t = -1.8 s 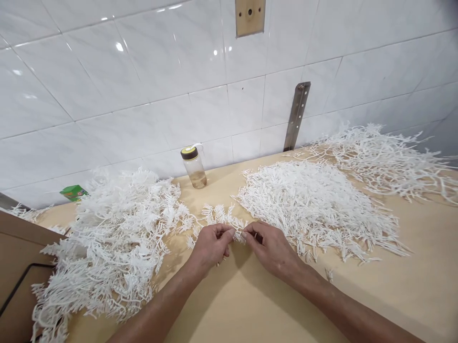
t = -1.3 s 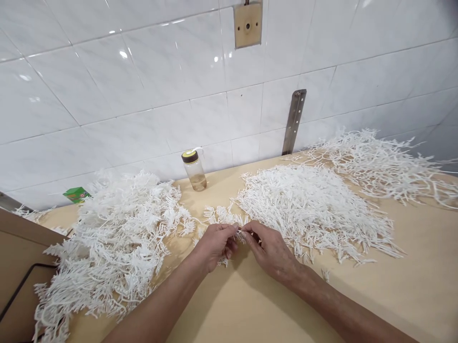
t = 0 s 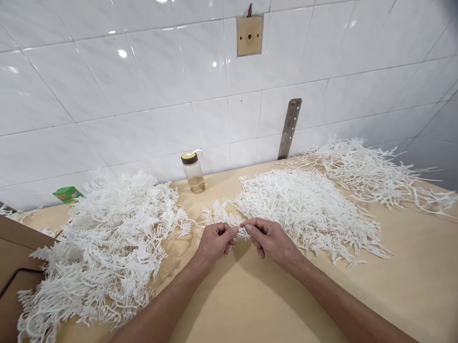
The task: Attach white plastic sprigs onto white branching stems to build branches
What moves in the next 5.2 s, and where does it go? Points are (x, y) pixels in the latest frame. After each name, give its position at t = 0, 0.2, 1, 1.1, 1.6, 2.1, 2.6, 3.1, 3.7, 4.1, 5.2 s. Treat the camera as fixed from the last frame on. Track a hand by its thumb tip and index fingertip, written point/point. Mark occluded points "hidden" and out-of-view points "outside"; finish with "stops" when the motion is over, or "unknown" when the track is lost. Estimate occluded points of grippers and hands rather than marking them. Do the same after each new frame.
left hand: (241, 227)/(234, 240) (236, 224)/(231, 238) (240, 225)/(235, 237) (239, 224)/(234, 236) (235, 227)/(232, 238) (233, 221)/(234, 232) (232, 219)/(233, 234) (236, 222)/(234, 233) (238, 227)/(233, 234) (233, 219)/(231, 241) (235, 221)/(227, 237)
right hand: (247, 225)/(242, 230) (246, 226)/(244, 230) (244, 229)/(244, 234) (243, 228)/(243, 232) (243, 230)/(244, 237) (260, 214)/(262, 218) (239, 226)/(239, 226) (238, 228)/(242, 235) (245, 230)/(247, 236) (287, 201)/(290, 194) (238, 223)/(241, 230)

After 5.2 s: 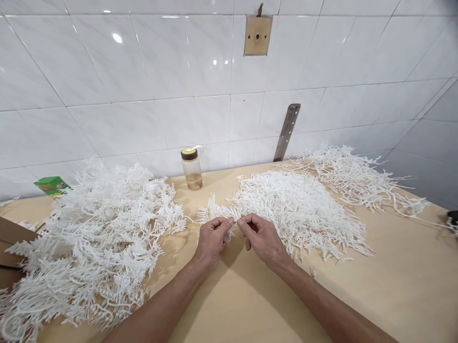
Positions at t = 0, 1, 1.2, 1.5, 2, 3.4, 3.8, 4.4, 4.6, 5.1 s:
left hand: (236, 218)/(227, 234) (237, 224)/(235, 236) (234, 223)/(230, 236) (231, 218)/(232, 228) (234, 219)/(234, 232) (242, 225)/(239, 235) (235, 221)/(228, 235) (238, 223)/(231, 234) (237, 222)/(230, 234) (227, 215)/(220, 226)
right hand: (238, 220)/(240, 227) (244, 225)/(247, 232) (262, 212)/(263, 217) (280, 196)/(289, 193) (239, 222)/(246, 232) (239, 230)/(251, 240) (236, 228)/(242, 238) (237, 231)/(243, 238) (237, 233)/(241, 237) (241, 229)/(241, 232)

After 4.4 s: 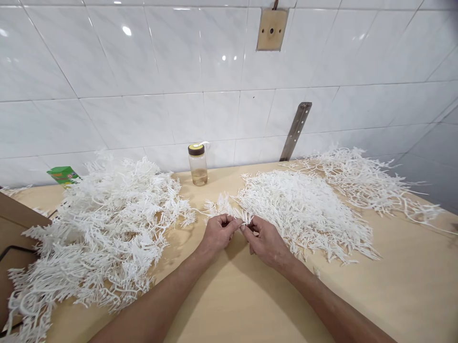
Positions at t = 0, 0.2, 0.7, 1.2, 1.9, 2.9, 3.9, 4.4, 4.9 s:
left hand: (244, 219)/(236, 230) (243, 218)/(235, 230) (232, 210)/(225, 221) (240, 214)/(233, 225) (234, 211)/(225, 220) (242, 215)/(238, 224) (235, 214)/(231, 222) (240, 218)/(235, 226) (242, 225)/(240, 232)
right hand: (242, 227)/(248, 234) (241, 229)/(246, 234) (246, 225)/(246, 228) (240, 223)/(244, 227) (233, 232)/(235, 238) (234, 225)/(235, 232) (286, 199)/(293, 192) (245, 217)/(244, 217) (246, 215)/(249, 223)

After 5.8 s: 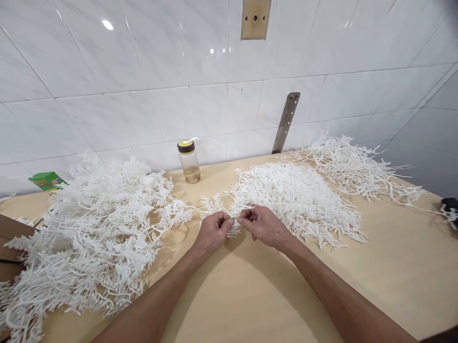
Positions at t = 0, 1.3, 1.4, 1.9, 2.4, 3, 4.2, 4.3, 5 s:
right hand: (239, 221)/(242, 223) (240, 218)/(248, 231) (241, 219)/(246, 231) (246, 220)/(244, 225) (249, 209)/(249, 213) (237, 221)/(237, 225) (241, 216)/(241, 217) (237, 219)/(237, 222) (236, 222)/(236, 226)

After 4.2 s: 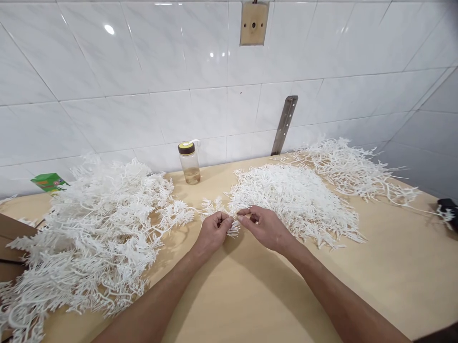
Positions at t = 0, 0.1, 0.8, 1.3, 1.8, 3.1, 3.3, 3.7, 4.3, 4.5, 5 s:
right hand: (241, 216)/(241, 218) (237, 219)/(237, 222) (236, 223)/(236, 226) (254, 207)/(255, 210) (237, 221)/(235, 224) (245, 215)/(243, 216) (233, 225)/(232, 230) (233, 225)/(232, 230) (248, 215)/(247, 217) (267, 202)/(269, 196) (234, 228)/(232, 233)

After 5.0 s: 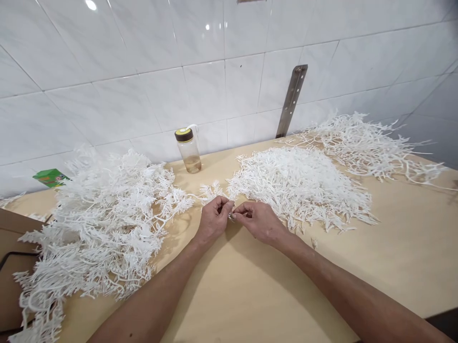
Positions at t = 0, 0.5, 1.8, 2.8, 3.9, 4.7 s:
right hand: (236, 214)/(235, 220) (236, 215)/(235, 222) (232, 216)/(233, 222) (248, 199)/(247, 195) (244, 198)/(242, 203) (239, 204)/(234, 200)

